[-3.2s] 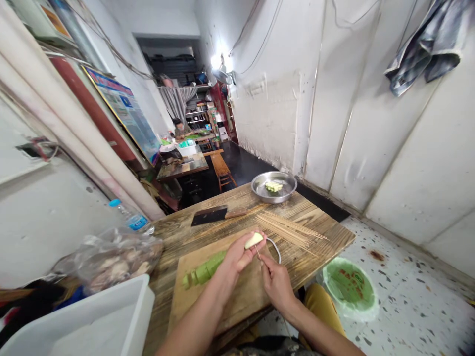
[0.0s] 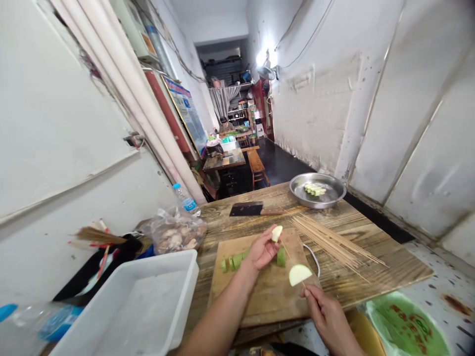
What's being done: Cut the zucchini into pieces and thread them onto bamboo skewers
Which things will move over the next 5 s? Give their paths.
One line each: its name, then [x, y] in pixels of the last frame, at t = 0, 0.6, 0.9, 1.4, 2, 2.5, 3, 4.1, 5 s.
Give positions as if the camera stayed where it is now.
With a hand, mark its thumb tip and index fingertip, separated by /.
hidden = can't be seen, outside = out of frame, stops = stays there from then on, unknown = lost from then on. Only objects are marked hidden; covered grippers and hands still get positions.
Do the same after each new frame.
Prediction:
pair of bamboo skewers: [292, 260] [287, 259] [288, 260] [289, 261] [289, 259] [290, 258] [287, 251] [294, 270] [303, 263]
large half-moon zucchini slice: [300, 274] [293, 274] [294, 275] [295, 276] [295, 274] [295, 270] [291, 265] [291, 261] [300, 254]
half-moon zucchini slice: [277, 233] [273, 236] [273, 238] [275, 238] [278, 238] [282, 240] [279, 234] [286, 243] [295, 242]
left hand: [274, 234]/[276, 225] [271, 231]/[276, 230] [272, 233]/[276, 232] [274, 233]/[277, 232] [278, 232]/[280, 232] [281, 233]/[284, 233] [277, 226]/[282, 228] [282, 235]/[286, 237] [299, 242]/[301, 246]
right hand: [305, 292]/[301, 299] [299, 290]/[294, 295] [300, 292]/[292, 293] [301, 293]/[294, 292] [301, 291]/[292, 289] [299, 286]/[291, 285] [295, 283]/[289, 277] [295, 278]/[286, 273] [302, 270]/[293, 270]

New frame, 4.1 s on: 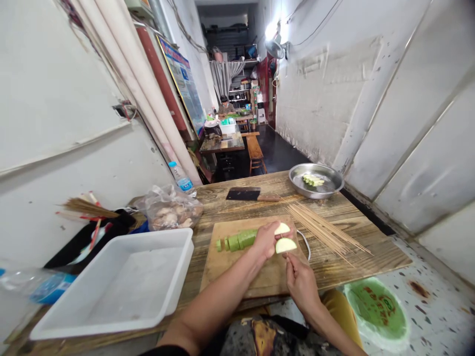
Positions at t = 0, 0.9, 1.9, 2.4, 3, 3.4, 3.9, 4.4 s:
pair of bamboo skewers: [287, 253] [297, 248] [297, 247] [297, 236] [294, 244] [301, 261] [314, 254] [310, 257]
large half-moon zucchini slice: [286, 245] [295, 239] [296, 237] [301, 246] [297, 255] [299, 253] [317, 260] [313, 263]
half-moon zucchini slice: [282, 228] [291, 227] [289, 223] [293, 227] [290, 232] [296, 240] [311, 247] [308, 250]
left hand: [279, 220]/[283, 223] [295, 228]/[296, 232] [296, 230]/[297, 233] [301, 238]/[301, 243] [289, 223]/[293, 225] [293, 225]/[298, 231] [278, 253]/[285, 232] [277, 248]/[285, 234]
right hand: [288, 260]/[280, 255] [296, 254]/[287, 253] [298, 256]/[290, 260] [300, 257]/[293, 261] [299, 265]/[294, 272] [303, 263]/[298, 270] [318, 272]/[314, 280] [315, 274]/[311, 284]

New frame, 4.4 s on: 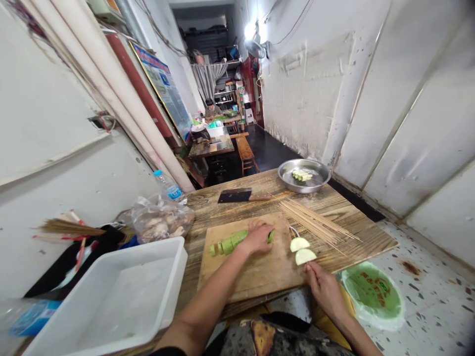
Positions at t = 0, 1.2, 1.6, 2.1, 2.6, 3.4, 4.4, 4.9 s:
pair of bamboo skewers: [302, 250] [275, 241] [276, 239] [277, 237] [277, 236] [278, 233] [287, 243] [295, 236]
large half-moon zucchini slice: [305, 256] [287, 264] [288, 264] [289, 263] [289, 262] [288, 258] [289, 250] [297, 242]
half-moon zucchini slice: [299, 244] [279, 251] [281, 250] [281, 249] [281, 248] [281, 244] [284, 236] [292, 230]
half-moon zucchini slice: [270, 236] [261, 219] [263, 219] [265, 217] [267, 217] [272, 218] [280, 226] [288, 218]
left hand: [270, 245]/[278, 231] [258, 215]/[268, 214] [260, 214]/[269, 212] [262, 212]/[270, 211] [266, 212]/[273, 209] [272, 211]/[277, 212] [281, 217]/[286, 219] [271, 223]/[274, 222]
right hand: [307, 266]/[305, 276] [291, 277]/[288, 286] [292, 277]/[289, 285] [293, 275]/[290, 284] [292, 274]/[288, 282] [291, 270]/[287, 278] [292, 261]/[288, 268] [299, 253]/[294, 257]

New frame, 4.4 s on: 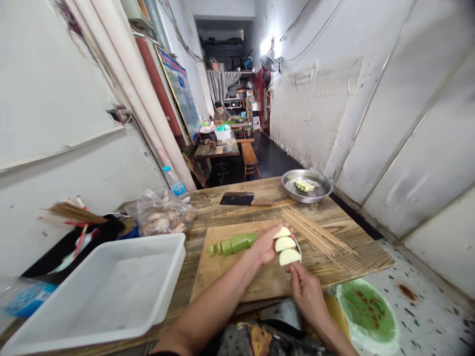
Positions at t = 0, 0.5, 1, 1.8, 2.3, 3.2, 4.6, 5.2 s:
pair of bamboo skewers: [288, 250] [296, 244] [301, 254] [291, 255] [270, 258] [274, 261] stops
large half-moon zucchini slice: [289, 257] [298, 250] [305, 262] [294, 263] [274, 266] [279, 269] stops
half-moon zucchini slice: [285, 243] [294, 238] [300, 250] [288, 250] [267, 253] [272, 256] stops
half-moon zucchini slice: [282, 232] [290, 226] [296, 239] [284, 240] [259, 242] [265, 243] stops
small half-moon zucchini slice: [212, 250] [212, 250] [212, 250] [217, 246] [236, 225] [252, 222] [254, 221] [258, 221]
left hand: [284, 224]/[289, 226] [273, 229]/[276, 228] [215, 228]/[217, 221] [222, 252]/[223, 237] [239, 226]/[242, 217] [253, 216]/[260, 216] [254, 214]/[262, 214] [261, 217]/[265, 216]
right hand: [292, 268]/[287, 275] [299, 261]/[293, 265] [305, 275]/[301, 277] [294, 277]/[291, 276] [280, 280]/[275, 286] [284, 283]/[279, 290] stops

